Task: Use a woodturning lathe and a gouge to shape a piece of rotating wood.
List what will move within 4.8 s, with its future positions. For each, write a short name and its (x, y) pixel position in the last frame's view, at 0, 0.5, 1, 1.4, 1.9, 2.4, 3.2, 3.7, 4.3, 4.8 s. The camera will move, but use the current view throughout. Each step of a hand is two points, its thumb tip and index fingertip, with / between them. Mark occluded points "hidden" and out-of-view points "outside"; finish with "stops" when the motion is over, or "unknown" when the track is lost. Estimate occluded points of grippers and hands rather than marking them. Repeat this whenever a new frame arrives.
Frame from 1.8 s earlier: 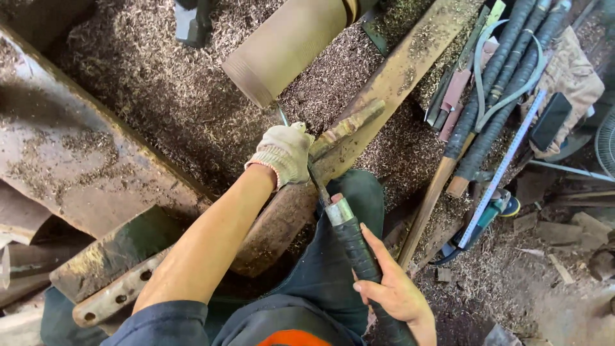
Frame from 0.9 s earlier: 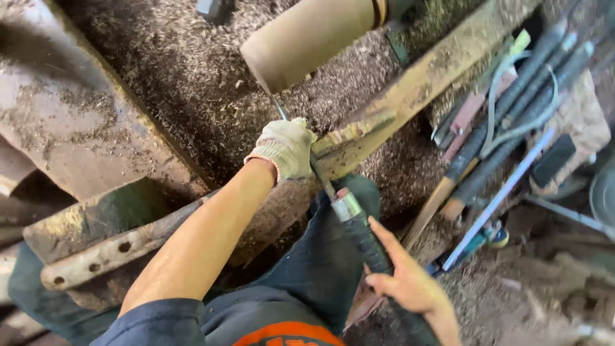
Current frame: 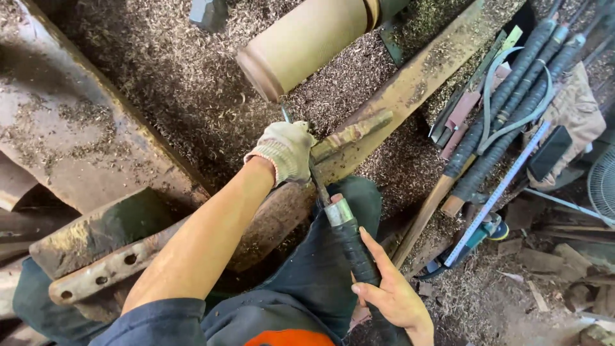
long turning gouge with black-wrapped handle and metal ferrule: (353, 246) (363, 242) (350, 248) (349, 247) (360, 241) (353, 246) (359, 241) (373, 234) (347, 248) (351, 244)
left hand: (301, 172)/(296, 156) (302, 170)/(295, 157) (300, 172)/(294, 155) (300, 172)/(293, 154) (301, 170)/(294, 155) (305, 175)/(300, 152) (301, 173)/(295, 157) (299, 159)/(310, 130) (299, 175)/(290, 157) (298, 174)/(291, 158)
right hand: (355, 292)/(360, 230) (368, 284)/(368, 224) (349, 291)/(356, 229) (350, 289)/(357, 232) (364, 282)/(365, 225) (353, 290)/(359, 228) (363, 280)/(366, 223) (384, 266)/(376, 213) (340, 277)/(349, 214) (346, 272)/(352, 211)

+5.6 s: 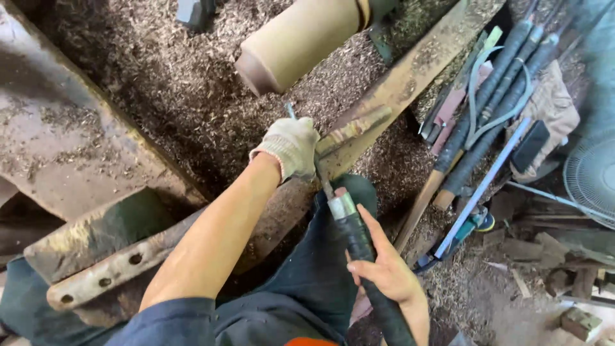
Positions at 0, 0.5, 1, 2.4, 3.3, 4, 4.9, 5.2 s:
long turning gouge with black-wrapped handle and metal ferrule: (357, 238) (354, 241) (352, 243) (354, 236) (344, 243) (357, 233) (342, 244) (347, 239)
left hand: (307, 167)/(298, 145) (299, 166)/(293, 149) (300, 168)/(295, 150) (299, 168)/(291, 149) (293, 168)/(291, 149) (297, 167)/(291, 149) (294, 170)/(291, 153) (300, 176)/(293, 151)
right hand: (350, 271)/(356, 206) (346, 270)/(354, 208) (343, 270)/(353, 209) (348, 267)/(353, 205) (337, 271)/(347, 212) (354, 260)/(356, 201) (334, 271)/(346, 212) (342, 269)/(351, 208)

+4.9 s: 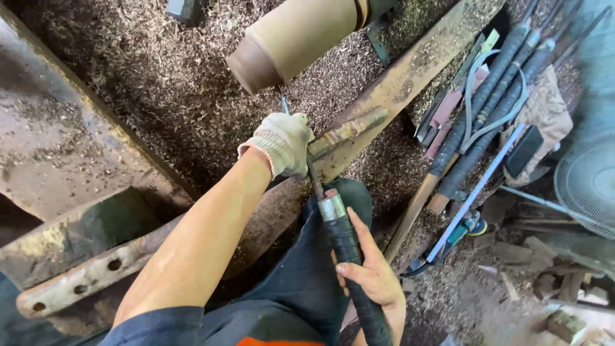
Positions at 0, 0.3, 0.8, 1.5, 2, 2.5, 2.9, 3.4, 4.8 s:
long turning gouge with black-wrapped handle and metal ferrule: (345, 243) (350, 238) (359, 231) (366, 233) (355, 229) (358, 227) (357, 228) (354, 221) (343, 239)
left hand: (297, 169)/(293, 152) (303, 175)/(295, 150) (305, 174)/(296, 151) (300, 139)/(288, 129) (295, 160)/(286, 139) (295, 165)/(284, 147) (295, 163)/(287, 144) (290, 163)/(281, 141) (284, 172)/(277, 149)
right hand: (338, 270)/(348, 211) (346, 268)/(353, 208) (358, 259)/(358, 201) (368, 265)/(360, 202) (353, 261)/(352, 199) (361, 259)/(355, 197) (359, 260)/(355, 200) (359, 251)/(356, 190) (340, 270)/(344, 210)

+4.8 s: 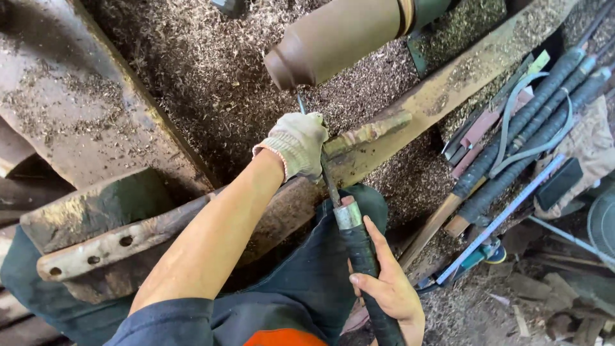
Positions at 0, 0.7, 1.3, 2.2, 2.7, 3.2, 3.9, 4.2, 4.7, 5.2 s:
long turning gouge with black-wrapped handle and metal ferrule: (359, 250) (367, 245) (340, 259) (358, 248) (373, 235) (367, 239) (347, 249) (346, 251) (356, 244) (372, 234)
right hand: (352, 281)/(364, 220) (360, 277)/(368, 212) (329, 286)/(349, 228) (352, 279)/(362, 219) (373, 266)/(372, 206) (364, 271)/(370, 211) (339, 280)/(355, 220) (336, 282)/(353, 221) (351, 276)/(360, 216) (369, 266)/(372, 206)

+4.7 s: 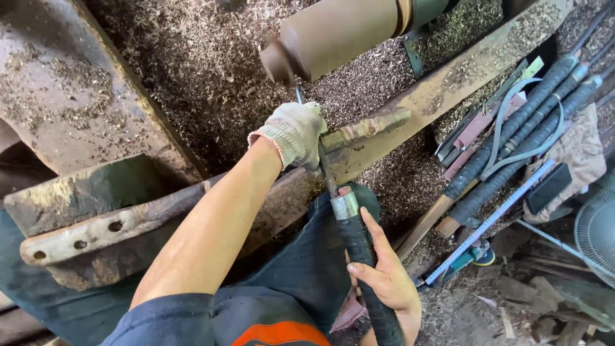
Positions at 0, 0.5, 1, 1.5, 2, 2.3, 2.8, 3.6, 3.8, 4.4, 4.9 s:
long turning gouge with black-wrapped handle and metal ferrule: (356, 240) (372, 230) (378, 226) (363, 238) (350, 247) (358, 244) (380, 232) (366, 241) (360, 244) (367, 241) (378, 234)
left hand: (309, 163)/(307, 138) (317, 165)/(310, 137) (319, 169)/(309, 136) (316, 171)/(309, 137) (310, 173)/(307, 142) (314, 173)/(310, 142) (324, 175)/(315, 143) (319, 176)/(318, 137) (315, 177)/(317, 139) (320, 175)/(317, 139) (325, 176)/(320, 138)
right hand: (350, 271)/(361, 213) (369, 262)/(372, 203) (378, 256)/(377, 197) (360, 269)/(368, 210) (342, 279)/(358, 220) (354, 276)/(364, 216) (380, 264)/(380, 204) (361, 273)/(369, 212) (354, 276)/(365, 216) (364, 273)/(372, 213) (378, 264)/(377, 206)

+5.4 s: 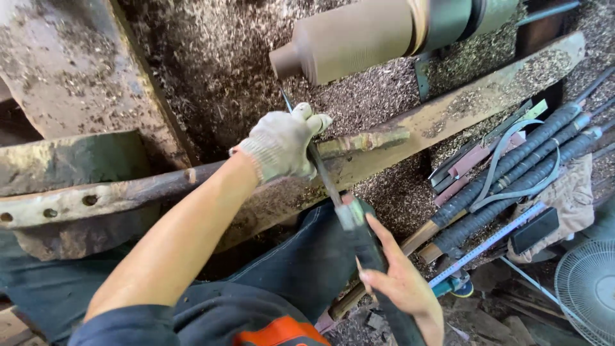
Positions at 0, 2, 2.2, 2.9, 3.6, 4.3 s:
long turning gouge with black-wrapped handle and metal ferrule: (365, 248) (315, 285) (306, 284) hidden hidden hidden
light blue measuring tape strip: (486, 244) (486, 244) (527, 326) (500, 265) (194, 126) (251, 101)
left hand: (308, 174)/(321, 122) (275, 63)/(269, 32) (256, 71)/(247, 45) (245, 141)/(222, 91) (248, 115)/(238, 90) (259, 98)/(257, 77)
right hand: (363, 280)/(368, 216) (317, 298)/(318, 279) (398, 319)/(409, 322) (414, 293)/(415, 294) (363, 105)/(360, 106) (386, 61)/(394, 53)

